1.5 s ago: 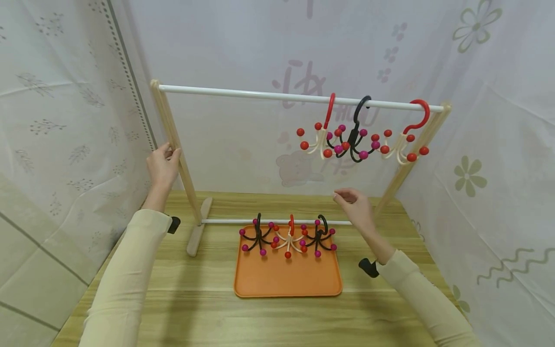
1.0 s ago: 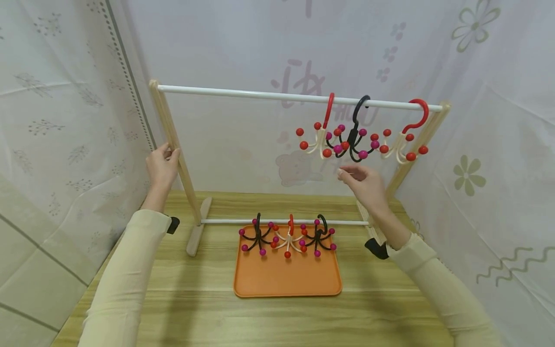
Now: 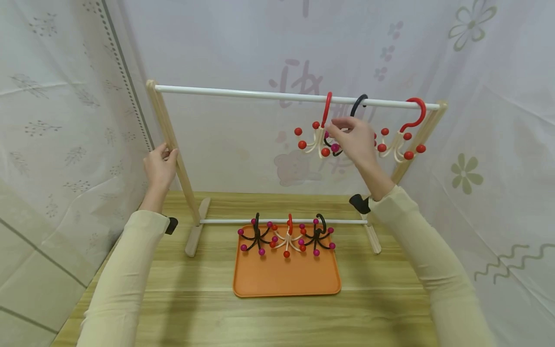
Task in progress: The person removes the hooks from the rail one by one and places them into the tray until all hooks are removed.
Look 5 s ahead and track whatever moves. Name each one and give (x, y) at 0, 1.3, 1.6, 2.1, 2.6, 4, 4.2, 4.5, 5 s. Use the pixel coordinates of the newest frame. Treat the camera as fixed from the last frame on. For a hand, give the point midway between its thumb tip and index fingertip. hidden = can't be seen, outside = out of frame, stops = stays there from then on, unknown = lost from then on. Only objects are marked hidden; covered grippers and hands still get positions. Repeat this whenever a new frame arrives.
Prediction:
cream multi-prong hook with red top and red balls: (319, 137) (319, 137) (317, 133) (307, 139) (299, 159) (282, 214) (278, 221) (271, 232) (261, 253)
right hand: (323, 123) (318, 112) (317, 108) (306, 115) (297, 140) (275, 202) (272, 210) (263, 223) (254, 245)

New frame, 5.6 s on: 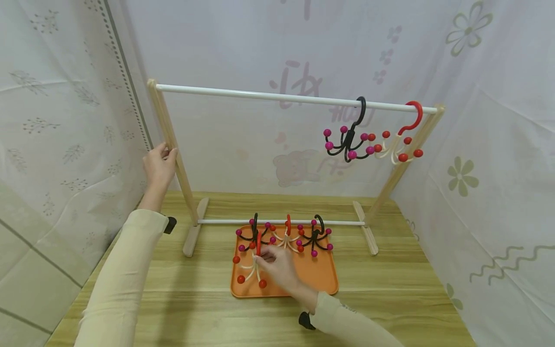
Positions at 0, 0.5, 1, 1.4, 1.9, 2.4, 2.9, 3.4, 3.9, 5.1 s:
right hand: (248, 259) (245, 263) (241, 267) (240, 269) (251, 249) (278, 205) (313, 157) (350, 119) (356, 115) (356, 107)

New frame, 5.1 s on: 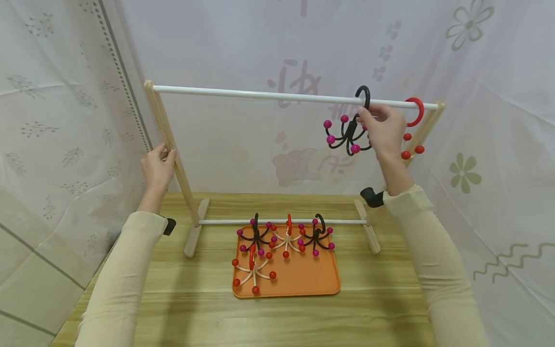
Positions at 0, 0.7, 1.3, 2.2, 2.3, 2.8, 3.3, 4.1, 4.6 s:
black multi-prong hook with magenta balls: (351, 128) (342, 141) (332, 166) (322, 201) (320, 205) (312, 222) (303, 241) (294, 262) (291, 266)
right hand: (355, 105) (347, 120) (334, 150) (321, 189) (318, 194) (310, 213) (300, 233) (289, 258) (283, 263)

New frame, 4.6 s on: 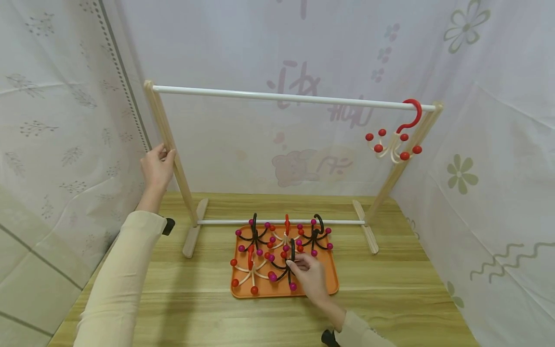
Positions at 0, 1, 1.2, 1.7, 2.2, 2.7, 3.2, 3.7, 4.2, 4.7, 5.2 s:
right hand: (282, 263) (283, 265) (289, 258) (328, 205) (369, 158) (400, 133) (414, 120) (409, 121) (408, 119) (410, 113) (406, 124)

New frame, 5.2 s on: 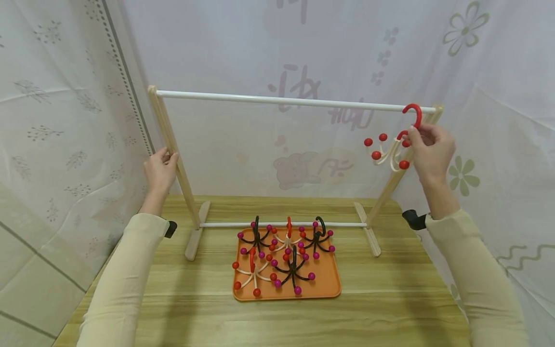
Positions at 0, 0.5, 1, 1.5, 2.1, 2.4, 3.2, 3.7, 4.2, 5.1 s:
cream multi-prong hook with red top and red balls: (395, 147) (384, 168) (370, 187) (357, 204) (347, 221) (342, 232) (332, 259) (328, 265) (325, 267) (321, 270)
right hand: (406, 126) (392, 151) (378, 173) (362, 192) (350, 210) (345, 222) (336, 253) (329, 260) (324, 264) (320, 268)

